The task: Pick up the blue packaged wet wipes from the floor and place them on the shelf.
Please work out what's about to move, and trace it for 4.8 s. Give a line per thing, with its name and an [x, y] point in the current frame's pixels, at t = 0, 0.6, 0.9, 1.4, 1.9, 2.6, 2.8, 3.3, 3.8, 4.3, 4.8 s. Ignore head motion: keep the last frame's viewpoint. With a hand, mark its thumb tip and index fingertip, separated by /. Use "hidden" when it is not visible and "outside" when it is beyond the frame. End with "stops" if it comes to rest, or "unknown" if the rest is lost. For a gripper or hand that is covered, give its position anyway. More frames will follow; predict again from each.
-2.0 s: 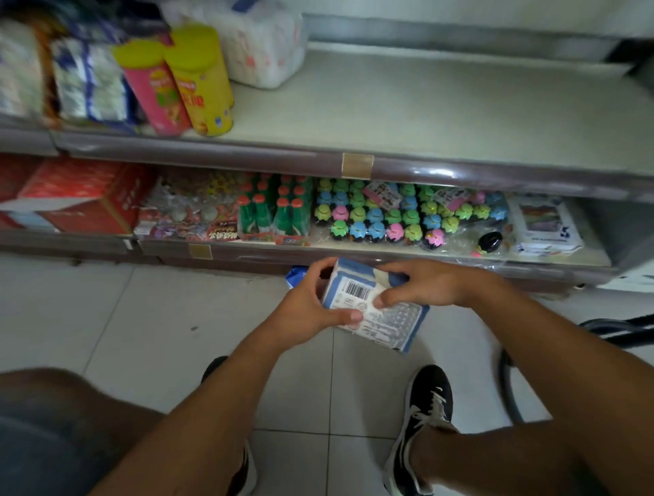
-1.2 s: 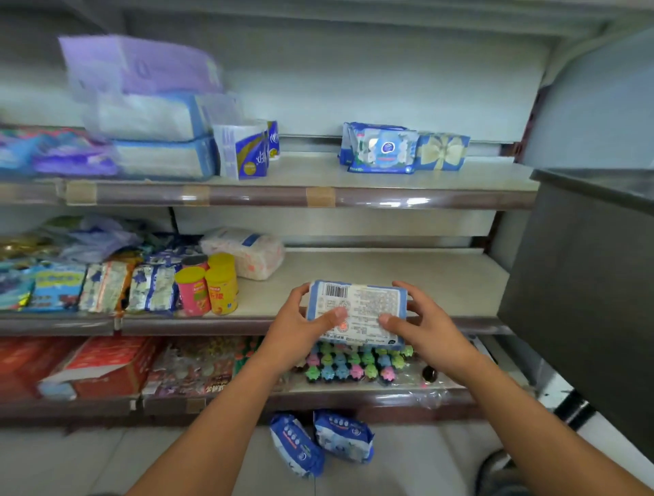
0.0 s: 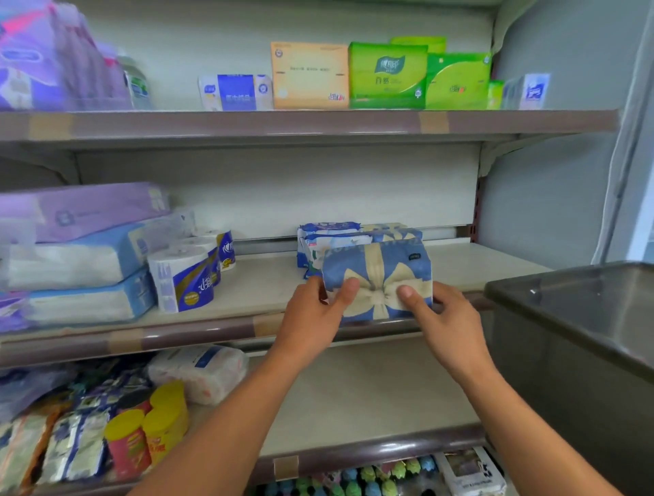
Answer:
blue tissue pack with cream bow print: [376, 280] [404, 265] [408, 266] [407, 259] stops
left hand: [361, 281]/[343, 296] [397, 271]/[374, 273] [397, 275]/[380, 269] [391, 269]/[377, 260] [383, 268]/[376, 259] [388, 268]/[380, 267] [385, 261]/[378, 265] [373, 262]/[365, 252] [283, 416]/[278, 397] outside outside
right hand: [406, 284]/[401, 288] [426, 260]/[433, 267] [429, 265]/[442, 265] [431, 267]/[438, 264] [431, 265]/[433, 264] [433, 265]/[433, 263] [435, 264]/[434, 263] [398, 266]/[399, 252] [323, 408]/[325, 378] outside outside

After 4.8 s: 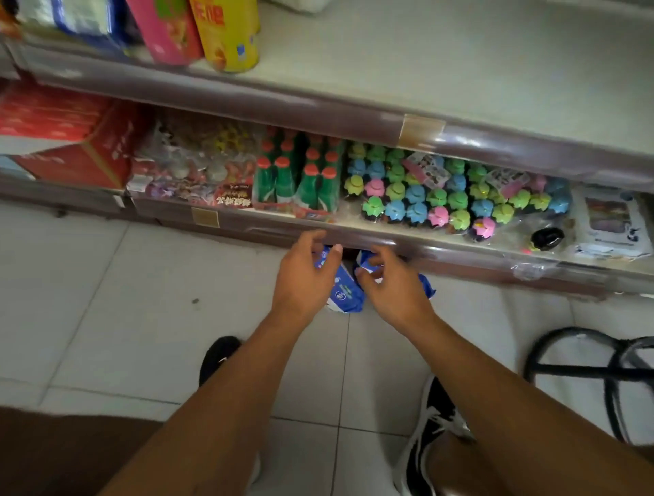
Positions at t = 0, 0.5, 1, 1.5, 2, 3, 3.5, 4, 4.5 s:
blue wet wipes pack: [340, 286] [326, 269] [335, 287] [500, 204] hidden hidden hidden hidden hidden
left hand: [336, 247]/[326, 236] [299, 281]/[292, 275] [310, 278]/[290, 255] [443, 224]/[435, 130] unknown
right hand: [355, 270]/[365, 251] [323, 303]/[332, 264] [343, 307]/[347, 262] [566, 242]/[537, 124] unknown

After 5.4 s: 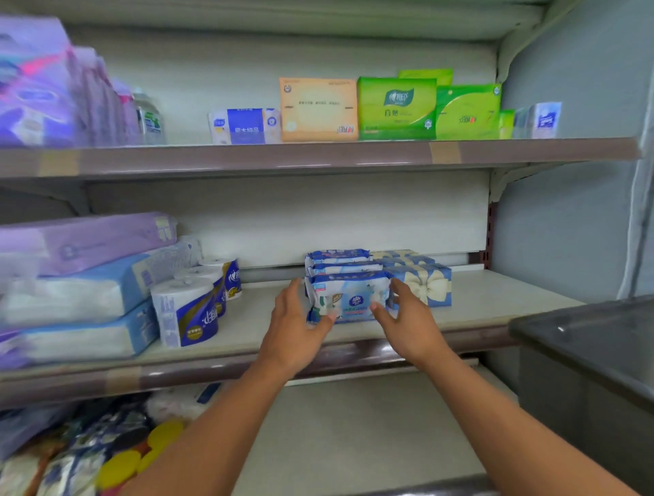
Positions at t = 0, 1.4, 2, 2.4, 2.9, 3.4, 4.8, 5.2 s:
blue wet wipes pack: [349, 297] hidden hidden hidden hidden [346, 275] stops
blue wet wipes pack: outside outside outside outside outside outside [352, 307] [354, 306]
left hand: [332, 315]/[302, 278] outside outside outside outside [310, 490]/[286, 443] [343, 303]/[316, 289] [346, 306]/[316, 291]
right hand: [371, 304]/[385, 281] outside outside outside outside outside/[375, 454] [369, 308]/[376, 292] [369, 309]/[377, 295]

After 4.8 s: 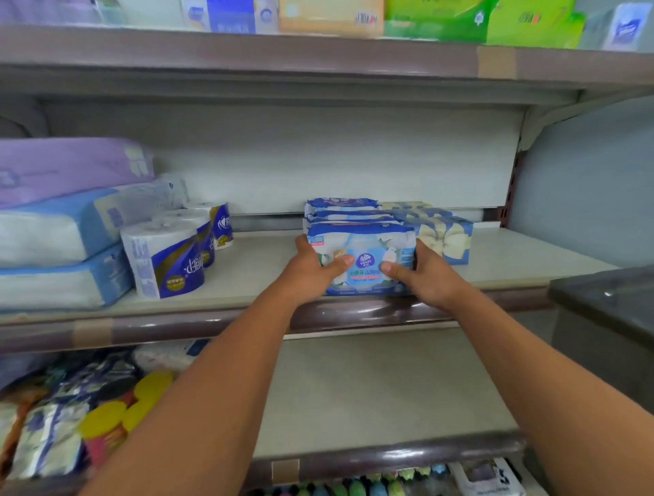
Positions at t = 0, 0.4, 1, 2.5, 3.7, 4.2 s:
left hand: [350, 256]/[318, 238] [353, 259]/[318, 241] [299, 200]/[341, 221] [302, 195]/[337, 210] [291, 203]/[321, 219] [312, 198]/[349, 218]
right hand: [380, 262]/[388, 244] [381, 264]/[389, 247] [417, 203]/[396, 210] [341, 194]/[349, 176] [428, 200]/[415, 197] [420, 211]/[397, 219]

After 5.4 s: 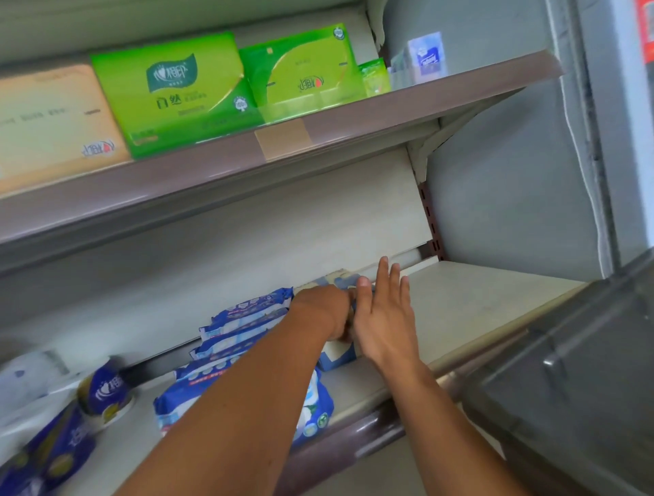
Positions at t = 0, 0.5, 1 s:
left hand: [350, 333]/[352, 307] [357, 319]/[353, 307] [354, 317]/[354, 301]

